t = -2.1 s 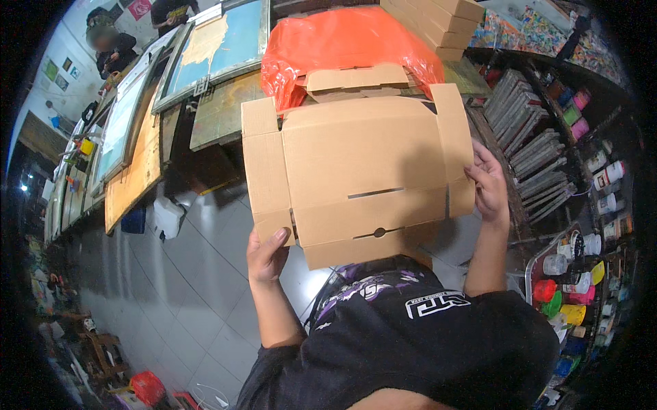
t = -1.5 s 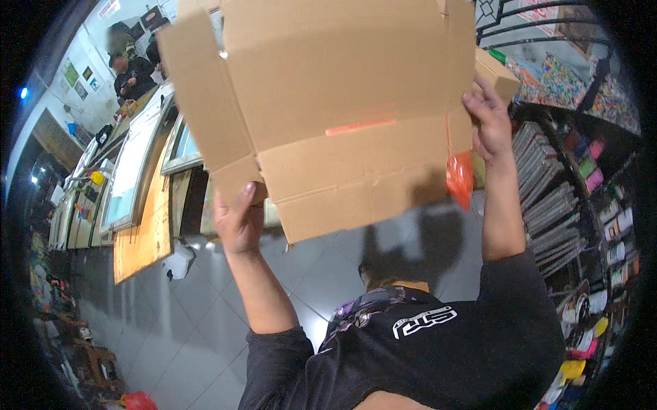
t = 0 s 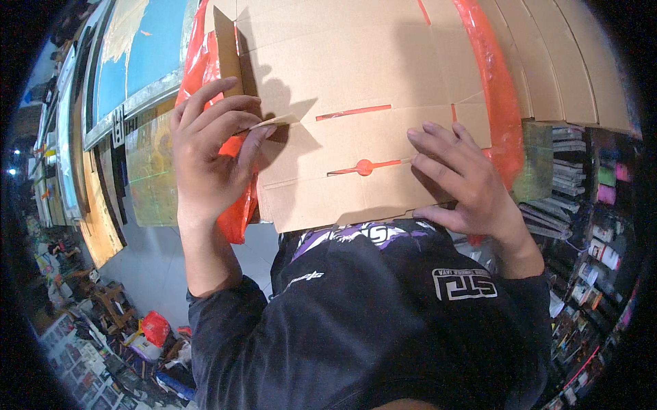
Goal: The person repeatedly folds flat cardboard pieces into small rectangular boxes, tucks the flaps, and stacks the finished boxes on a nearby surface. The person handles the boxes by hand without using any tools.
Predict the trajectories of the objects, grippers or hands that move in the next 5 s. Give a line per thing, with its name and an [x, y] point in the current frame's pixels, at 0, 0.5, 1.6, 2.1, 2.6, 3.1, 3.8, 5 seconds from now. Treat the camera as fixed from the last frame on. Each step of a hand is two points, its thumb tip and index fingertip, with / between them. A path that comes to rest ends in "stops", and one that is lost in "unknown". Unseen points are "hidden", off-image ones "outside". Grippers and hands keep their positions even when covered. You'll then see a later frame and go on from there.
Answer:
brown cardboard folding box: [339, 67] [339, 67] [347, 69] [352, 74] [351, 73] [355, 73] [354, 85] [359, 73]
left hand: [260, 128]/[253, 126] [263, 131]/[258, 128] [294, 189]/[278, 124] [294, 195]/[282, 130] [293, 177]/[279, 131] [277, 155]/[280, 134] [289, 173]/[283, 146] [311, 159]/[253, 104]
right hand: [425, 210]/[412, 157] [425, 208]/[421, 174] [481, 120]/[492, 105] [498, 152]/[486, 124] [497, 118]/[484, 111] [510, 107]/[487, 113] [474, 149]/[474, 132] [453, 149]/[477, 108]

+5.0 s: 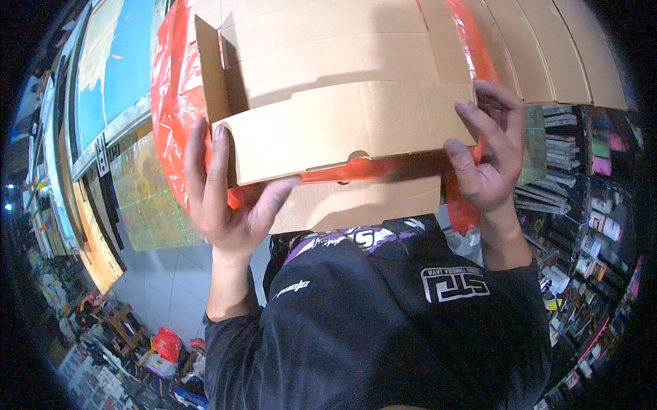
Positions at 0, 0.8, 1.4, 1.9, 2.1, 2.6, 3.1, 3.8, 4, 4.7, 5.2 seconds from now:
brown cardboard folding box: [334, 72] [330, 58] [332, 52] [326, 55] [329, 51] [331, 106] [327, 130] [325, 112] [328, 107] stops
left hand: [290, 171]/[221, 124] [268, 151]/[187, 113] [271, 141]/[208, 101] [271, 134]/[203, 84] [279, 134]/[259, 96] [301, 202]/[307, 170] [307, 226]/[317, 195] [131, 139]/[144, 112] [206, 112]/[207, 92] [227, 126]/[235, 114] [226, 125]/[234, 111]
right hand: [439, 143]/[462, 99] [439, 132]/[457, 82] [440, 122]/[447, 84] [443, 124]/[445, 85] [442, 124]/[438, 88] [429, 176]/[413, 152] [436, 184]/[417, 175] [487, 61]/[488, 26] [442, 64]/[437, 37] [428, 77]/[410, 61] [427, 77]/[409, 63]

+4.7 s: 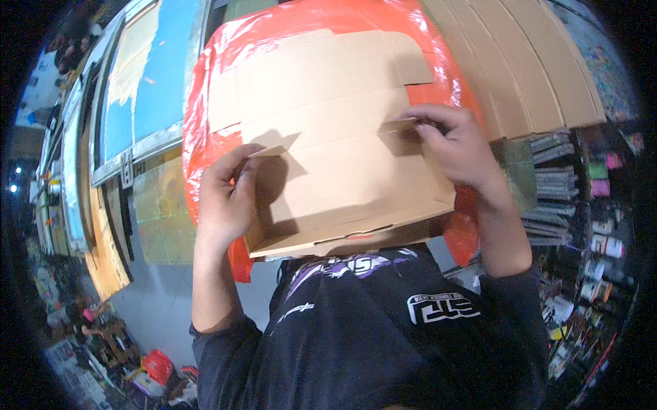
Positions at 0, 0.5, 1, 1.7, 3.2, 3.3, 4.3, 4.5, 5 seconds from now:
brown cardboard folding box: [339, 154] [339, 152] [336, 146] [333, 167] [332, 187] [332, 187] [346, 189] [347, 189] [346, 211]
left hand: [252, 162]/[259, 152] [251, 161]/[258, 150] [213, 119]/[212, 113] [196, 147]/[204, 118] [145, 233]/[194, 158] [142, 225]/[195, 153] [140, 219]/[181, 165] [145, 220]/[183, 168] [163, 261]/[219, 177]
right hand: [418, 126]/[404, 113] [418, 126]/[403, 115] [433, 73]/[433, 57] [454, 70]/[440, 49] [469, 137]/[459, 111] [477, 144]/[465, 119] [452, 205]/[459, 118] [436, 188]/[450, 123] [443, 261]/[443, 156]

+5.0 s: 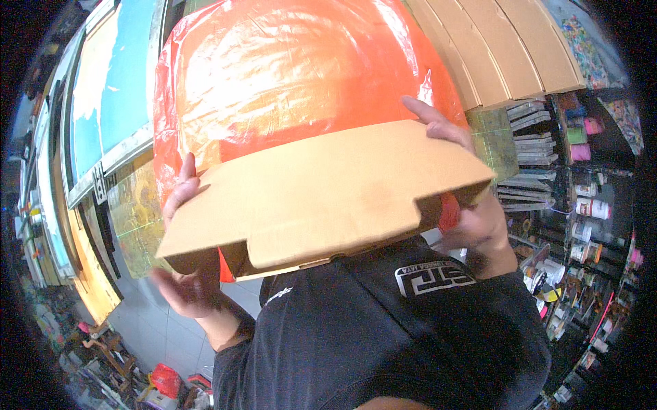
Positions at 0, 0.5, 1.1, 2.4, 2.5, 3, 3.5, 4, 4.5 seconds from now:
brown cardboard folding box: [323, 195] [311, 144] [299, 111] [300, 107] [301, 107] [299, 104] [303, 97] hidden [553, 5]
left hand: [143, 277]/[188, 177] [144, 200]/[177, 128] [275, 177]/[218, 130] [280, 170]/[256, 150] [280, 171]/[255, 150] [270, 180]/[244, 151] [225, 177]/[201, 155] [238, 177]/[201, 155] [244, 176]/[205, 152]
right hand: [431, 236]/[419, 127] [472, 138]/[406, 81] [383, 136]/[387, 80] [362, 151]/[360, 125] [364, 152]/[360, 124] [368, 165]/[351, 119] [403, 134]/[379, 63] unknown

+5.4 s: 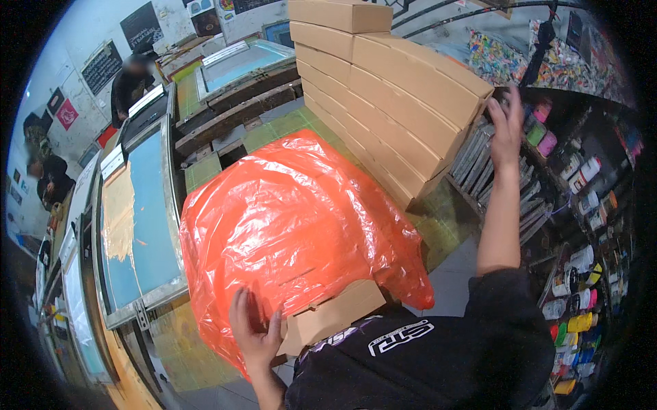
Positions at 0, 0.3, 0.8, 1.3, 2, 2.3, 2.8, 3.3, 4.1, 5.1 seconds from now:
brown cardboard folding box: [331, 313] [331, 313] [331, 313] [309, 311] [298, 303] [288, 297] [299, 297] [319, 364] [330, 360] [337, 341]
left hand: [275, 313]/[245, 293] [306, 320]/[270, 293] [311, 325]/[296, 305] [305, 373]/[270, 358] outside outside [332, 409]/[297, 406] [339, 385]/[326, 360] [344, 401]/[340, 392] [333, 405]/[327, 389]
right hand: [485, 105]/[510, 88] [383, 253]/[389, 209] [341, 300]/[334, 265] [338, 315]/[326, 299] [318, 308]/[311, 297] [316, 293]/[307, 283] [345, 279]/[315, 275] [392, 344]/[369, 351] [401, 304]/[388, 276] [411, 298]/[428, 256]

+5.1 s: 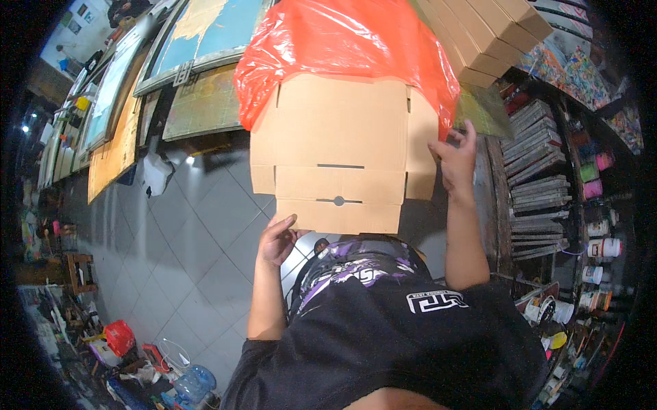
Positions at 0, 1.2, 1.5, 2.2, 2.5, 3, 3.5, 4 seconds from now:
brown cardboard folding box: [342, 143] [356, 141] [342, 148] [306, 126] outside [347, 42] [354, 42] [348, 38]
left hand: [292, 219]/[297, 200] [286, 185]/[288, 175] [263, 197]/[264, 186] [206, 195]/[198, 155] [225, 15]/outside [283, 101]/[258, 56] [312, 117]/[294, 63] [310, 114]/[278, 63]
right hand: [430, 139]/[459, 121] [444, 186]/[447, 169] [432, 188]/[435, 175] [432, 176]/[434, 156] [453, 10]/outside [405, 86]/[426, 38] [399, 110]/[402, 63] [389, 98]/[389, 77]

